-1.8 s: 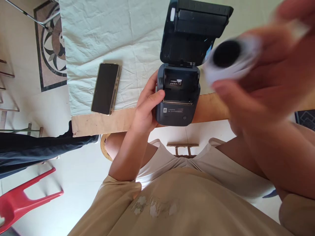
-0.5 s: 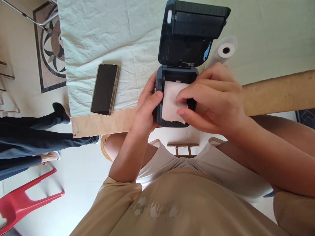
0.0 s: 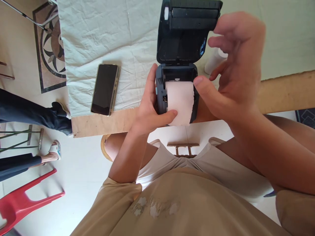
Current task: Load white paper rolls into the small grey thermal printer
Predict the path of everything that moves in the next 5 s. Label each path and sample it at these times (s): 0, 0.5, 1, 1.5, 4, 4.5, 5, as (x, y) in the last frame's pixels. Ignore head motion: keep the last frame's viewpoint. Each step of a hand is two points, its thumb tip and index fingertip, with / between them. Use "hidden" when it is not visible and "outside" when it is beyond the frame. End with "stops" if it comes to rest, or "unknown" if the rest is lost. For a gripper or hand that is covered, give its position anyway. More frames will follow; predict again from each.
white paper roll with wide black core: (179, 92) (178, 103) (177, 117) (177, 116) (277, 28) (288, 25) (288, 25)
white paper roll with narrow core: (215, 61) (215, 61) (215, 61) (215, 61) (215, 61) (215, 61) (227, 51)
right hand: (196, 85)/(205, 29) (188, 95)/(179, 66) (179, 111)/(177, 61) (178, 107)/(177, 61) (252, 49)/(272, 9) (207, 73)/(219, 34) (219, 67)/(235, 18)

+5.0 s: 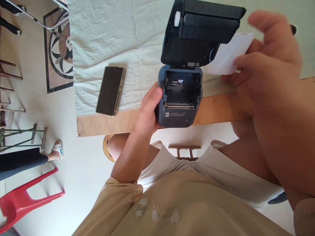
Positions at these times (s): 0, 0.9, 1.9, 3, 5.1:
white paper roll with narrow core: (231, 56) (221, 65) hidden (181, 98) (183, 116)
left hand: (152, 77)/(171, 91) (154, 74)/(169, 94) (167, 97)/(174, 87) (164, 103)/(172, 87) (175, 107)/(170, 78)
right hand: (223, 70)/(238, 24) (219, 68)/(220, 52) unknown

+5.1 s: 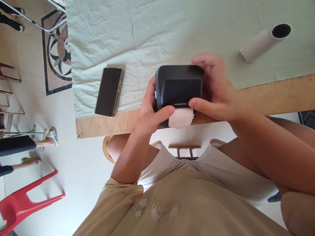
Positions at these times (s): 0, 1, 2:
right hand: (184, 104)/(185, 70) (185, 108)/(180, 67) (182, 108)/(178, 68)

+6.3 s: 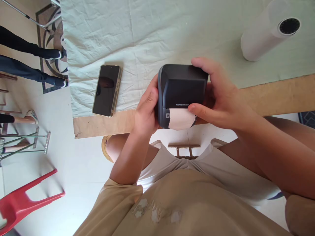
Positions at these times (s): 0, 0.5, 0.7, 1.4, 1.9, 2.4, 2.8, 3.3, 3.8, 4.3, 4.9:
white paper roll with wide black core: (270, 38) (270, 38) (270, 38) (270, 38) (270, 38) (270, 38) (269, 36) outside (308, 24) hidden (205, 83)
white paper roll with narrow core: (182, 117) (181, 115) (182, 91) (184, 95) (269, 34) (222, 63) (225, 63) stops
left hand: (142, 84)/(166, 82) (136, 78)/(167, 84) (156, 84)/(171, 79) (160, 92)/(177, 73) (154, 89)/(172, 78) (155, 87)/(172, 77) (155, 85)/(173, 76) (156, 86)/(172, 79) (158, 85)/(170, 78) (156, 85)/(170, 80) (153, 85)/(170, 84)
right hand: (185, 108)/(183, 67) (187, 106)/(191, 70) unknown

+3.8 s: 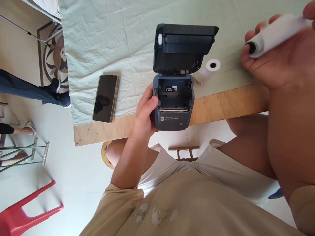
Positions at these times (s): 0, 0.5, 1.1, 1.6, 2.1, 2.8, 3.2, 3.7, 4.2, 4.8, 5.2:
white paper roll with wide black core: (276, 35) (227, 62) (184, 91) (173, 95) (171, 100) (173, 104) (175, 104) (176, 122) stops
left hand: (152, 92)/(163, 85) (149, 92)/(163, 86) (148, 92)/(163, 90) (147, 93)/(164, 90) (165, 106)/(163, 84) (161, 115)/(160, 81) (164, 122)/(162, 82) (158, 122)/(162, 84) (162, 108)/(165, 83) (153, 108)/(165, 84) (163, 111)/(167, 83)
right hand: (277, 20)/(265, 26) (223, 78)/(240, 15) (182, 96)/(175, 87) (181, 93)/(181, 100) (175, 108)/(177, 101) (176, 114)/(177, 90) (200, 95)/(195, 42) (179, 113)/(173, 75) (179, 112)/(174, 76) stops

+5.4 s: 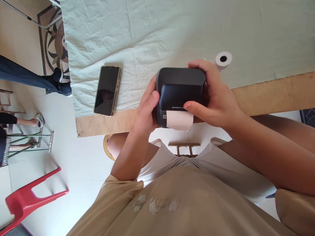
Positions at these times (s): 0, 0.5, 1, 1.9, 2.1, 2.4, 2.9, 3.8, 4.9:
small grey thermal printer: (180, 95) (176, 91) (177, 89) (177, 95) stops
white paper roll with wide black core: (180, 119) (177, 115) (176, 104) hidden hidden hidden (267, 34) stops
white paper roll with narrow core: (221, 62) (221, 62) (221, 62) (221, 62) (221, 62) (221, 62) (221, 62) hidden (179, 100)
left hand: (157, 94)/(173, 80) (138, 83)/(160, 86) (160, 81)/(167, 82) (157, 101)/(172, 79) (159, 99)/(172, 81) (154, 91)/(171, 81) (160, 91)/(171, 79) (160, 91)/(170, 82) (160, 129)/(158, 74)
right hand: (182, 109)/(181, 67) (181, 109)/(181, 60) unknown

